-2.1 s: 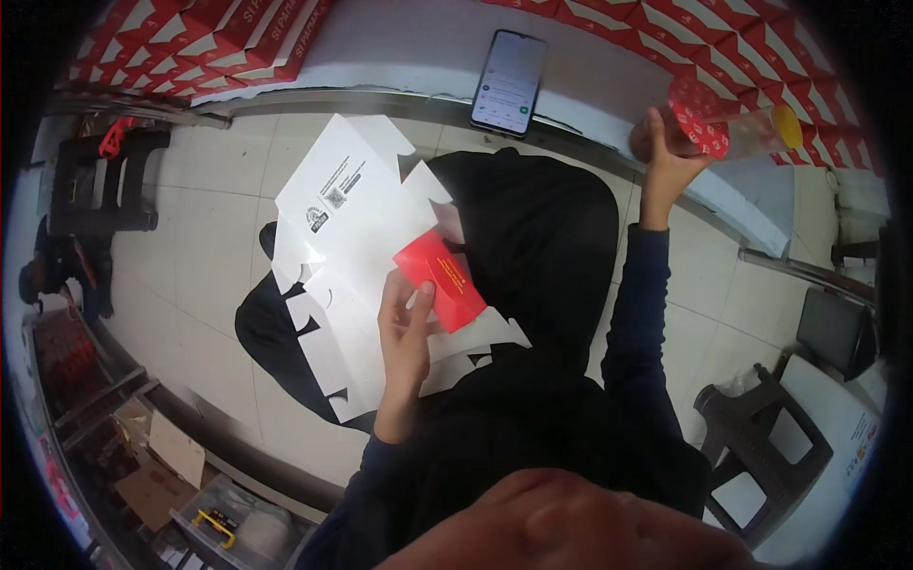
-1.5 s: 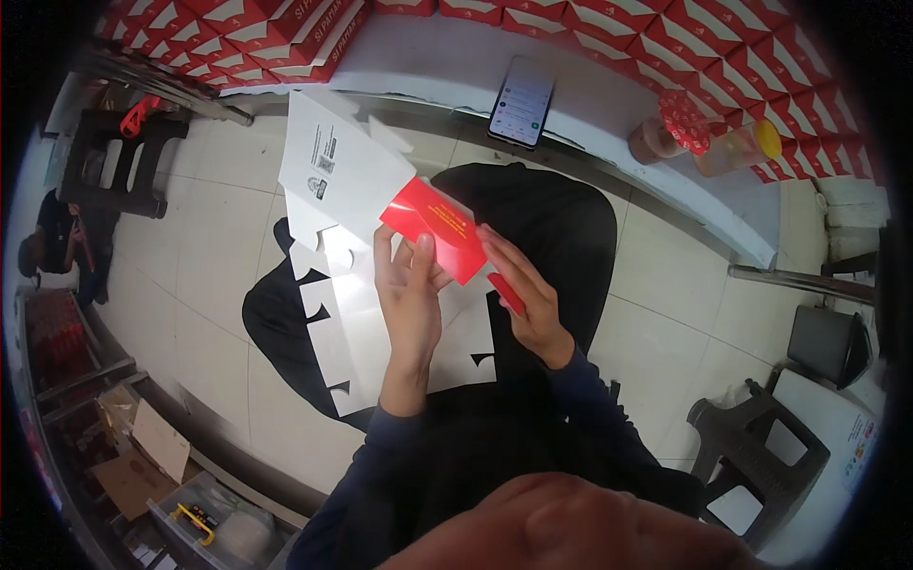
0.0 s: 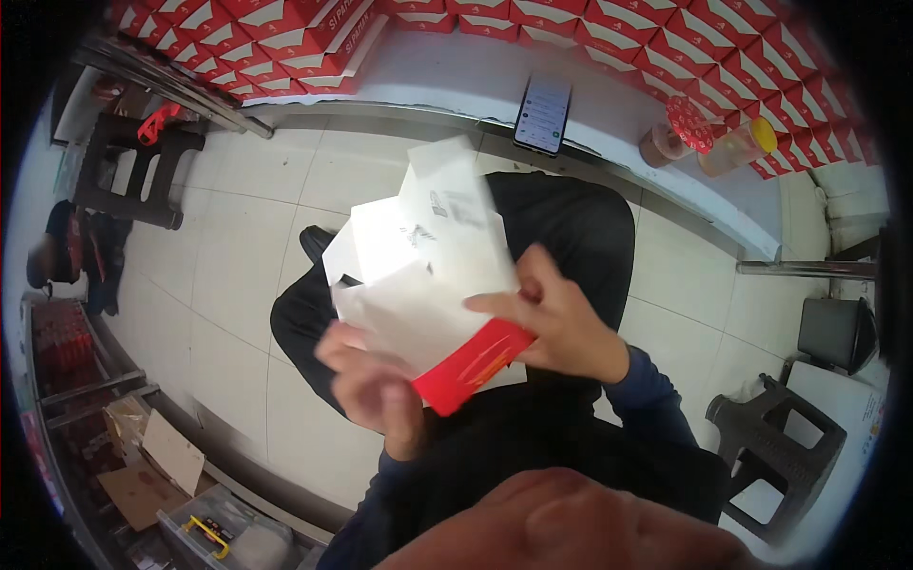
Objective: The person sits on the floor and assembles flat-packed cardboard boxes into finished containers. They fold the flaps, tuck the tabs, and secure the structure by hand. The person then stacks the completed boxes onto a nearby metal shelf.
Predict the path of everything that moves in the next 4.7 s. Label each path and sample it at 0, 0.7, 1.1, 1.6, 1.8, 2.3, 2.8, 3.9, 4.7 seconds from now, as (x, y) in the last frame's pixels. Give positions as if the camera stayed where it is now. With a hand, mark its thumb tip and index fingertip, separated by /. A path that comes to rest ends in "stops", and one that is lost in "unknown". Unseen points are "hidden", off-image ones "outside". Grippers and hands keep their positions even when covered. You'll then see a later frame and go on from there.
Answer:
red and white cardboard box: (435, 292) (412, 265) (412, 252) (408, 249) (386, 268) (407, 266) (478, 322) (471, 259) (487, 254)
left hand: (398, 375)/(340, 348) (445, 330)/(445, 305) (439, 310)/(445, 300) (428, 302)/(416, 279) (445, 317)/(434, 291) (440, 355)/(453, 337) (405, 300)/(408, 277) (412, 285)/(412, 241) (429, 288)/(413, 249)
right hand: (498, 363)/(485, 310) (452, 345)/(433, 333) (492, 297)/(451, 280) (453, 343)/(458, 341) (463, 338)/(472, 325) (523, 324)/(530, 321) (533, 275)/(528, 258) (546, 230)/(535, 195) (559, 245)/(553, 215)

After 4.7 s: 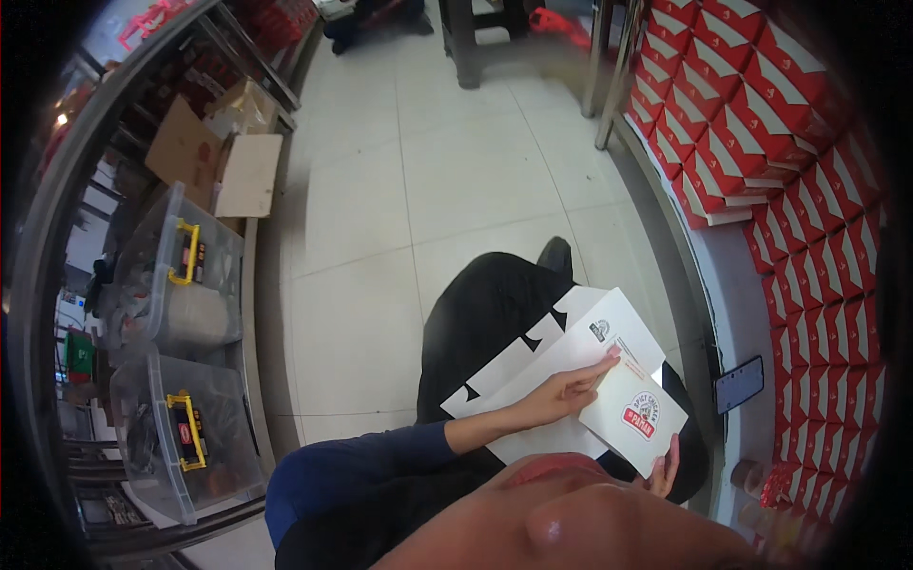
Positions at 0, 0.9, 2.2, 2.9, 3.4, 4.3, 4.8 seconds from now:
red and white cardboard box: (633, 416) (644, 381) (706, 461) hidden outside hidden hidden
stack of flat white box blanks: (535, 382) (535, 382) (535, 382) (660, 265) (666, 277) (733, 365) (733, 365)
left hand: (597, 393)/(619, 362) (589, 425)/(643, 373) (664, 470)/(717, 442) (649, 279)/(644, 258) (656, 267)/(640, 265) (612, 392)/(637, 363) (582, 360)/(615, 329)
right hand: (658, 458)/(672, 439) (623, 435)/(669, 383) (659, 495)/(708, 465) unknown

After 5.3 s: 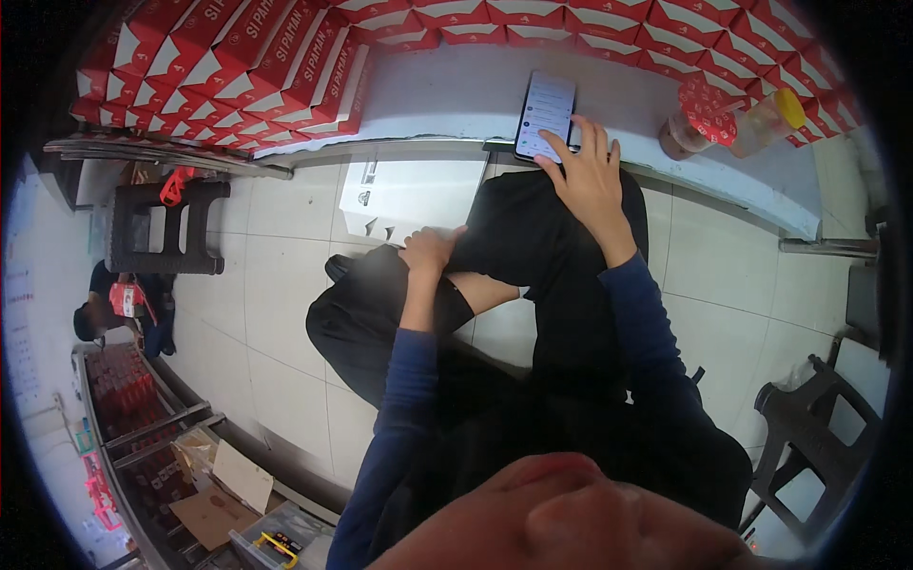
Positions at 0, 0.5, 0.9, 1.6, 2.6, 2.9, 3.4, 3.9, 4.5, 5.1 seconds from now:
red and white cardboard box: hidden hidden hidden hidden (471, 283) (457, 255) (481, 234) (435, 299) (443, 289) (427, 266)
stack of flat white box blanks: (411, 197) (401, 209) (484, 293) (468, 286) (462, 366) stops
left hand: (456, 231)/(428, 240) (381, 255)/(360, 252) (406, 396)/(396, 376) (571, 288)/(545, 249) (488, 319)/(493, 301) (500, 295)/(488, 260) (488, 338)/(493, 327) (428, 358)/(400, 349) (450, 363)/(398, 281) (440, 320)/(442, 312)
right hand: (545, 157)/(555, 134) (549, 152)/(559, 132) (607, 183)/(607, 177) (561, 323)/(597, 282) (590, 347)/(589, 308) (549, 343)/(539, 301) (525, 355)/(559, 258) (462, 347)/(457, 319) (506, 289)/(500, 218) (488, 319)/(474, 313)

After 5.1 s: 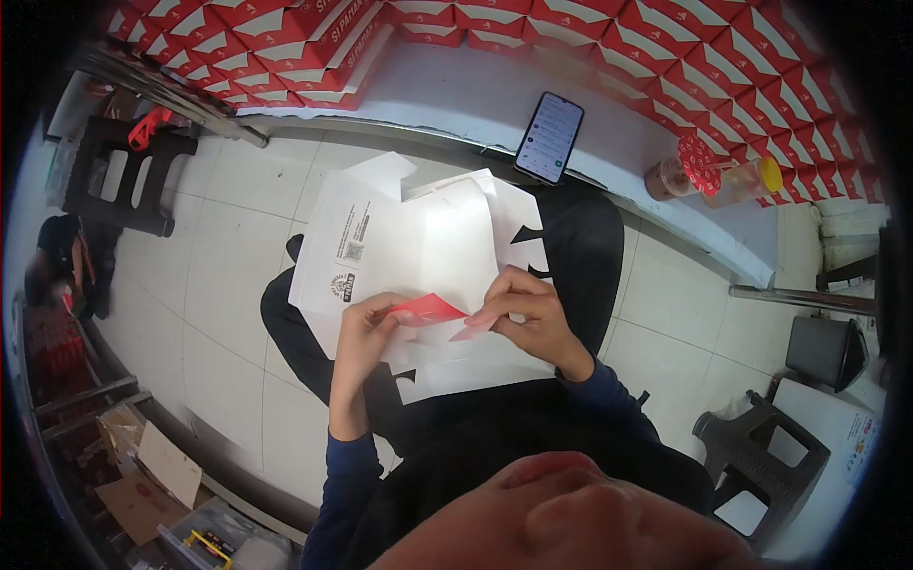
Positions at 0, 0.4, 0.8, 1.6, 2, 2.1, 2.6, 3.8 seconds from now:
red and white cardboard box: (414, 256) (397, 267) (407, 255) (441, 297) (465, 338) (458, 317) (448, 273) (457, 282)
left hand: (414, 315)/(416, 307) (424, 339)/(431, 326) (419, 311)/(407, 286) (423, 376)/(434, 370) (381, 322)/(368, 291) (385, 313)/(382, 284) (371, 290)/(369, 266) (414, 302)/(400, 265)
right hand: (474, 318)/(463, 310) (464, 318)/(428, 299) (445, 352)/(461, 352) (584, 300)/(571, 296) (501, 295)/(498, 277) (498, 287)/(494, 264) (524, 261)/(500, 220) (512, 295)/(502, 246)

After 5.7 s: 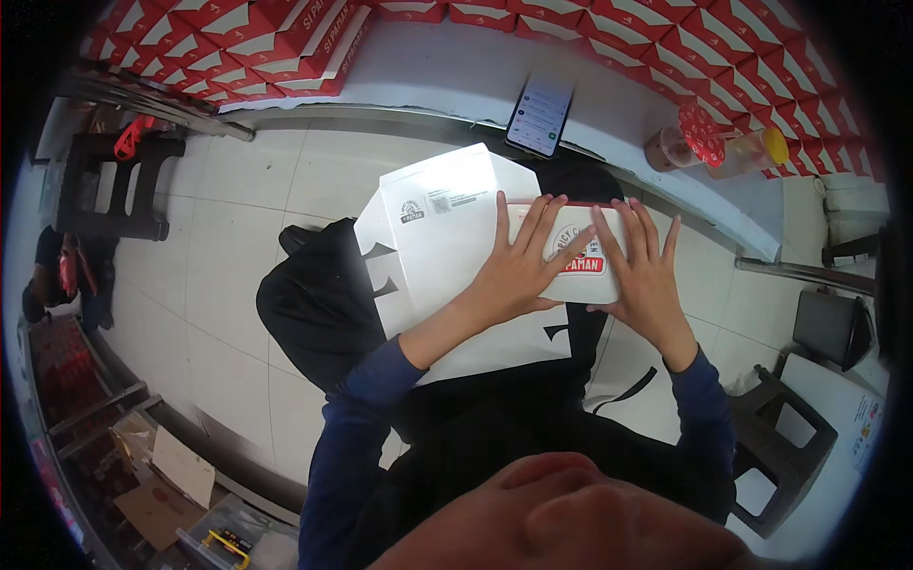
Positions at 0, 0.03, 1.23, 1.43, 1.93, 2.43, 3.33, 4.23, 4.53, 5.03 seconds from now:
red and white cardboard box: hidden hidden hidden hidden hidden hidden (446, 249) (471, 219) (453, 267) (440, 248)
left hand: (555, 302)/(589, 228) (556, 297)/(591, 229) (486, 213)/(448, 157) (575, 273)/(581, 236) (565, 272)/(558, 256) (504, 285)/(491, 265) (471, 301)/(481, 287) (440, 298)/(443, 277) (428, 288)/(399, 257) (451, 314)/(416, 283)

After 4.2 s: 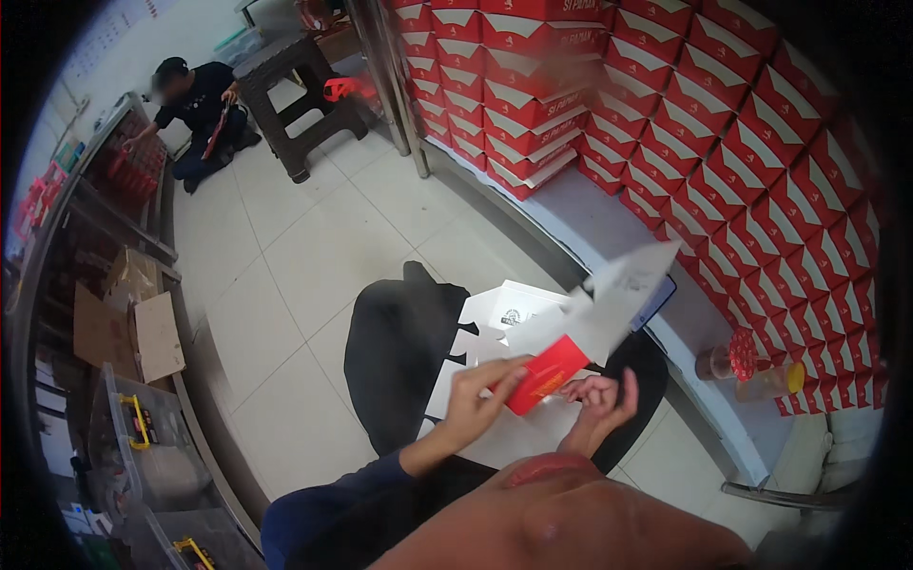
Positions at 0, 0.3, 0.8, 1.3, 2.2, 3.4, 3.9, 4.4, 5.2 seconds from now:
red and white cardboard box: (578, 335) (548, 359) (552, 340) (585, 319) (504, 318) (529, 309) (540, 306) (536, 319) (511, 295)
left hand: (525, 375)/(535, 363) (521, 364)/(518, 331) (536, 384)/(534, 348) (505, 329)/(467, 261) (488, 374)/(498, 360) (535, 344)/(536, 331) (536, 310)/(541, 277) (548, 331)/(549, 289) (545, 375)/(559, 354)
right hand: (599, 403)/(622, 361) (562, 358)/(570, 338) (550, 398)/(560, 362) (575, 401)/(601, 363) (519, 382)/(535, 345) (515, 371)/(530, 383) (546, 367)/(566, 375) (565, 381)/(580, 385) (553, 382)/(560, 370)

